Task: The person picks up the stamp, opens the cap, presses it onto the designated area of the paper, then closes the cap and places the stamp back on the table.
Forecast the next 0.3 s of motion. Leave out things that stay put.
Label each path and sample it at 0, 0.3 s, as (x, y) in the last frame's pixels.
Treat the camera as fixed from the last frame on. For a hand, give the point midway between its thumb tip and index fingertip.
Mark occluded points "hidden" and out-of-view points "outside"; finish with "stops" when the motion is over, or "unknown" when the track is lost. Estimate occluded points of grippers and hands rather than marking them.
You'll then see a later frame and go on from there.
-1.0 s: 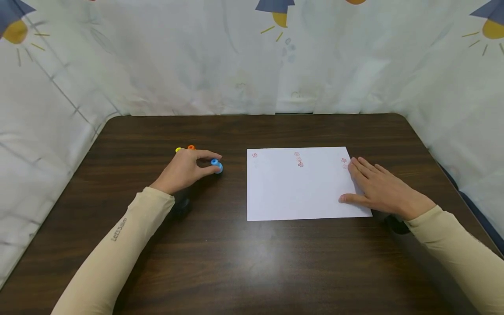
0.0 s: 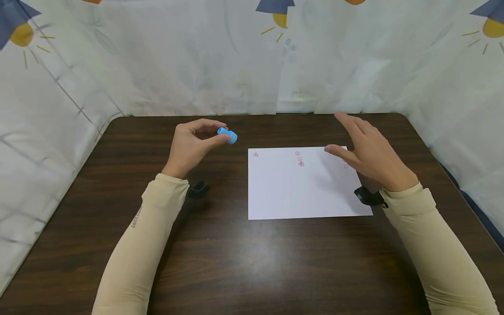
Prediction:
left hand: (219, 132) (220, 119)
right hand: (327, 133) (314, 119)

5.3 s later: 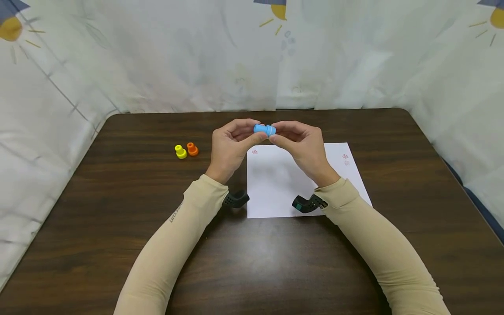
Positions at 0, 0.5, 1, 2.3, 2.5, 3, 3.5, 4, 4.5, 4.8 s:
blue stamp: (262, 129) (260, 127) (260, 126) (261, 128) (261, 127) (260, 126) (268, 128) (281, 133) (295, 141) (305, 138)
blue stamp cap: (272, 132) (269, 129) (270, 127) (272, 129) (272, 128) (277, 126) (299, 120) (321, 117) (342, 115) (356, 113)
left hand: (254, 128) (252, 125) (252, 124) (252, 125) (252, 125) (252, 123) (260, 125) (273, 131) (290, 141) (300, 138)
right hand: (263, 132) (261, 129) (261, 128) (262, 129) (262, 130) (269, 126) (291, 119) (314, 116) (336, 114) (351, 113)

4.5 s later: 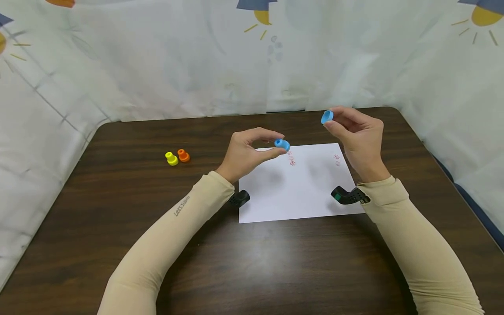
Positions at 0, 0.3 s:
blue stamp: (282, 144) (292, 142)
blue stamp cap: (327, 117) (340, 115)
left hand: (277, 145) (287, 142)
right hand: (321, 117) (335, 115)

